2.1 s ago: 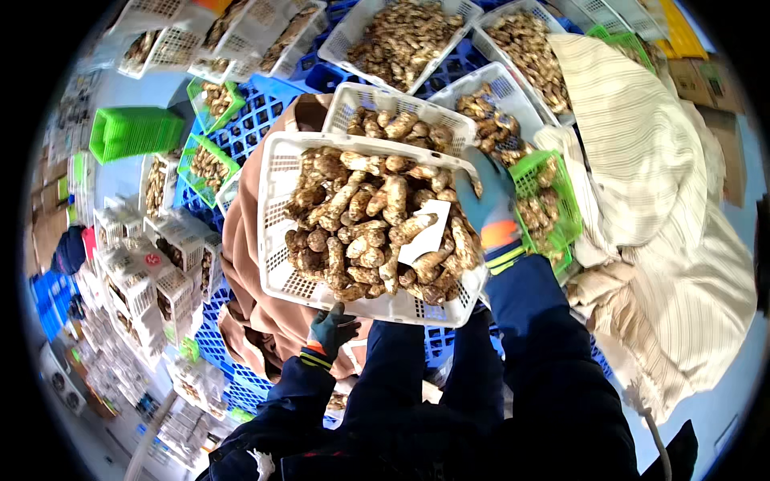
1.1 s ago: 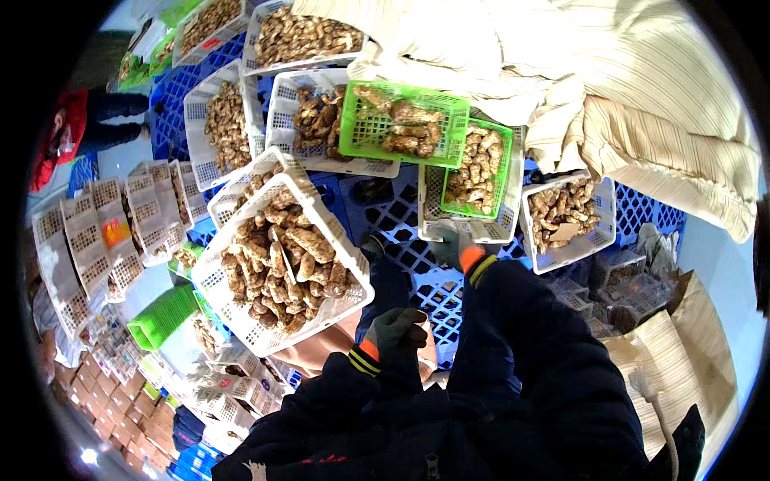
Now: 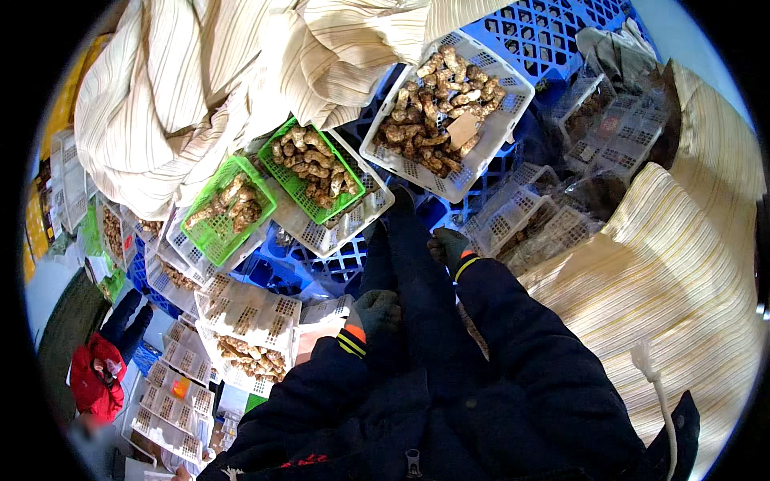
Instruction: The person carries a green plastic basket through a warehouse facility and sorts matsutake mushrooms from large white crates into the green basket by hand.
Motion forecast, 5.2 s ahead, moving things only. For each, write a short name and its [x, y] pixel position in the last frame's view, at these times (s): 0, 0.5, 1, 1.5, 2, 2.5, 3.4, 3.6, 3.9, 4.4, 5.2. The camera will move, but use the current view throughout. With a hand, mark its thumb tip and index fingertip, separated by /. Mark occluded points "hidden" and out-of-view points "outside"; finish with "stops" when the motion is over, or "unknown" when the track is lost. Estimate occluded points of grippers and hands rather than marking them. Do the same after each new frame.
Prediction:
green plastic basket: [229, 209] [229, 209] [229, 209] [229, 209] [229, 209] [229, 209] [213, 221] [198, 240] [219, 278] [188, 344] [75, 208]
white mushroom crate with cardboard tag: [448, 114] [450, 120] [444, 122] [457, 148] [361, 217] [345, 223] [357, 220] stops
left hand: [387, 300]/[391, 298] [382, 289]/[373, 276] [352, 259]/[342, 251] [384, 247]/[373, 239] [337, 281]/[332, 278] [287, 276]/[273, 278] [228, 243]/[230, 243] [221, 267]/[223, 269] [246, 300]/[248, 301] [211, 367]/[211, 351] [189, 336]/[172, 299]
right hand: [433, 229]/[431, 231] [478, 172]/[486, 170] [486, 153]/[487, 152] [504, 192]/[507, 190] [408, 264]/[412, 258] [364, 287]/[365, 289] [387, 257]/[383, 256] [381, 271]/[378, 271] [380, 273]/[380, 266] [394, 313]/[395, 295] [549, 128]/[557, 139]

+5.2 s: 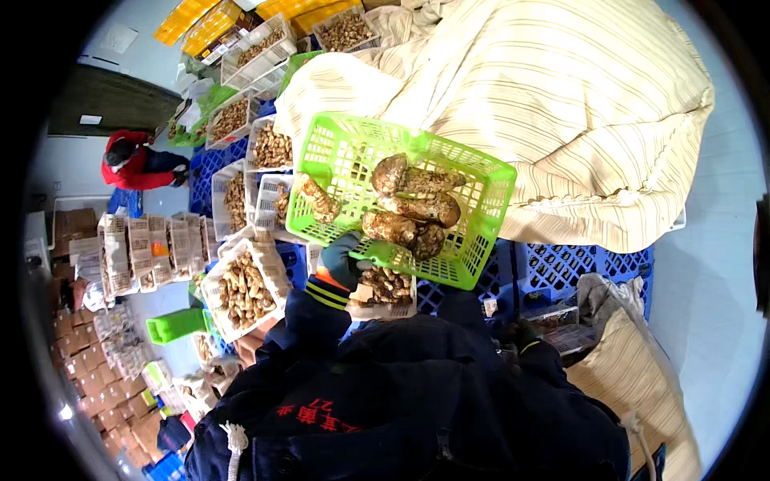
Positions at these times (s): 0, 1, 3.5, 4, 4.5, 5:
green plastic basket: [401, 200] [553, 221] [740, 364] [744, 349] hidden hidden
left hand: [363, 253]/[360, 236] [373, 243]/[383, 232] unknown
right hand: [516, 315]/[516, 323] [579, 299]/[572, 295] unknown

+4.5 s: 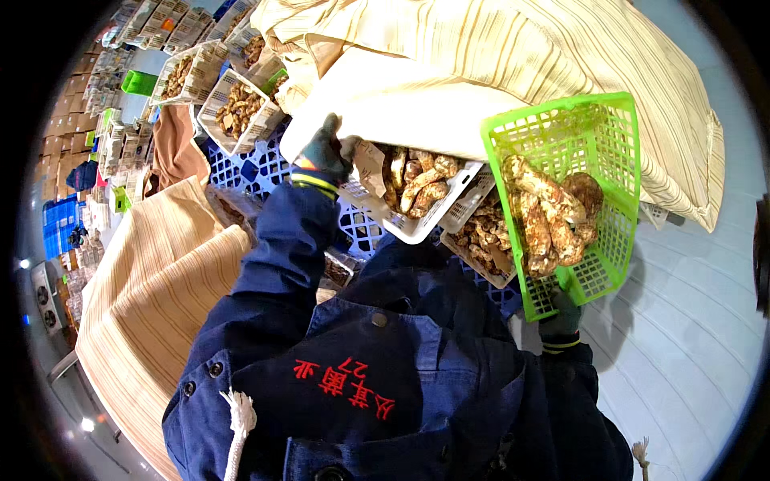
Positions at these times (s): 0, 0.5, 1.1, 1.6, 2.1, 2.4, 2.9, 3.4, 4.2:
green plastic basket: [563, 202] [579, 212] [574, 177] [384, 62] [221, 141] [230, 163] [247, 178] [249, 181] [239, 164]
cream striped cloth: [493, 78] [553, 32] [432, 2] [247, 67] [247, 67] [340, 27] [378, 32] [378, 24] [302, 5]
left hand: [331, 119]/[344, 108] outside [352, 18]/[368, 28] [252, 112]/[291, 108] [230, 191]/[227, 183] [231, 202]/[230, 201] [238, 210]/[243, 202] [241, 207]/[246, 202] [232, 197]/[238, 191]
right hand: [559, 292]/[563, 269] [529, 296]/[537, 276] [511, 284]/[522, 268] [410, 155]/[418, 130] [251, 160]/[255, 155] [310, 105]/[311, 85] [391, 10]/[397, 6] [376, 3]/outside [521, 152]/[557, 148]

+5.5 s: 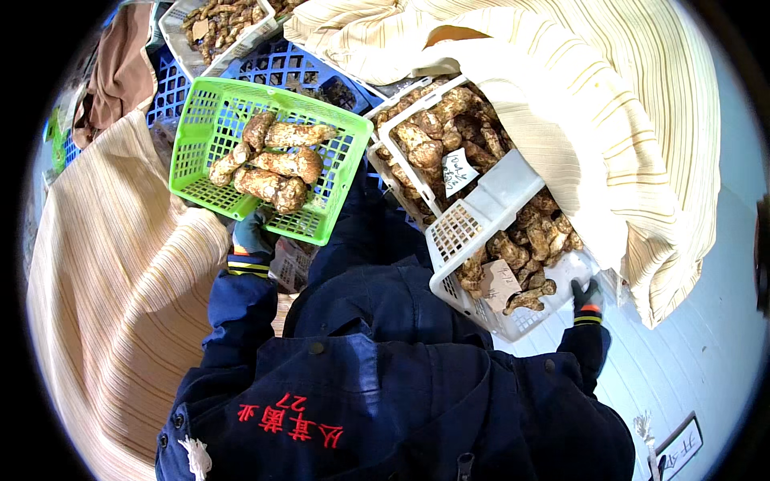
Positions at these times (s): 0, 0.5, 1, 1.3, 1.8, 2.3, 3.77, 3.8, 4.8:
white mushroom crate with handwritten tag: [511, 247] [473, 241] stops
right hand: [572, 277]/[582, 274] [446, 158]/[419, 130] [455, 146]/[450, 122] [488, 88]/[477, 95] [457, 120]/[457, 108] [445, 165]/[444, 160] [488, 155]/[493, 137] [489, 156]/[493, 139] [423, 237]/[417, 216]

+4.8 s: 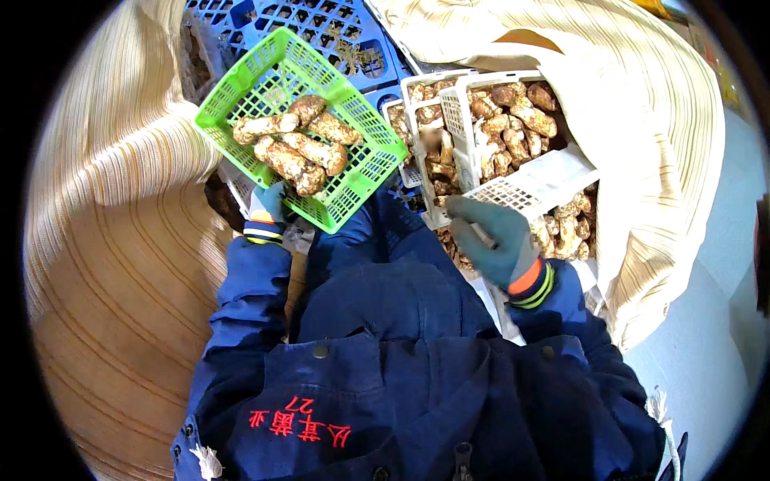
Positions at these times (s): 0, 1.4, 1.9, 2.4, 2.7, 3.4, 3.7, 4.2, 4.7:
green plastic basket: [300, 130] [308, 130] [320, 122] [314, 104] [319, 106] [308, 114] [307, 116] [297, 121] [301, 120]
matsutake mushroom with pale stem: hidden [529, 135] [518, 136] [377, 77] [356, 102] [331, 103] [333, 106] [319, 105] [326, 104]
left hand: [283, 182]/[285, 170] [282, 183]/[285, 169] [296, 177]/[300, 158] [292, 163]/[297, 146] [286, 169]/[293, 159] [280, 170]/[285, 158] [277, 171]/[282, 158] stops
right hand: [461, 228]/[456, 204] [547, 150]/[552, 135] [516, 151]/[531, 144] [366, 96]/[381, 95] [463, 67]/[461, 67] [536, 108]/[553, 91] [555, 142]/[556, 128] [514, 134]/[524, 112] [521, 132]/[516, 109]

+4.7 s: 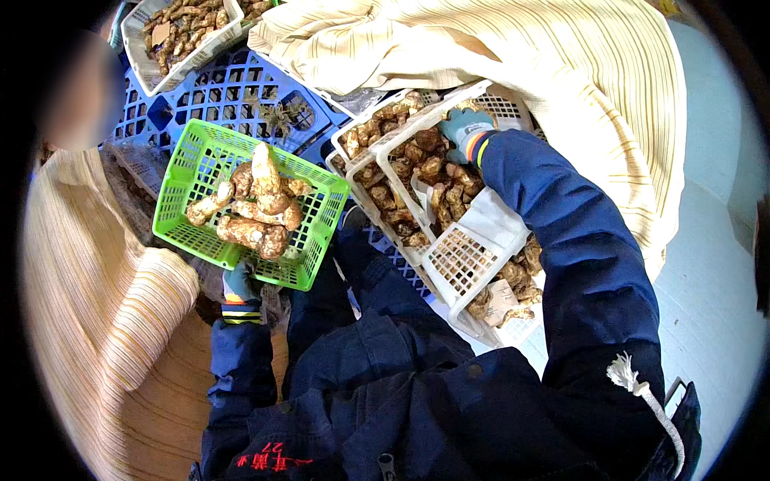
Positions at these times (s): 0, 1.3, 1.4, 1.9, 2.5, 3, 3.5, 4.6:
green plastic basket: [250, 204] [249, 207] [253, 203] [258, 187] [253, 189] [266, 189] [258, 206] [243, 194]
matsutake mushroom with pale stem: [267, 178] [271, 181] [275, 177] [288, 155] [283, 152] [277, 165] [267, 181] [269, 157]
matsutake mushroom with round brown cap: hidden [449, 146] [472, 128] [426, 129] [236, 204] [206, 207] [198, 228] [195, 217]
left hand: [245, 260]/[245, 246] [250, 268]/[250, 255] [250, 266]/[252, 257] [257, 256]/[259, 252] [257, 255]/[261, 249] [247, 258]/[247, 240] [256, 268]/[255, 255] [261, 255]/[261, 254]
right hand: [454, 153]/[445, 129] [465, 147]/[441, 127] [477, 150]/[464, 126] [418, 145]/[399, 118] [290, 248]/[287, 234] [488, 153]/[480, 139] [452, 166]/[446, 146] [285, 208]/[287, 190]

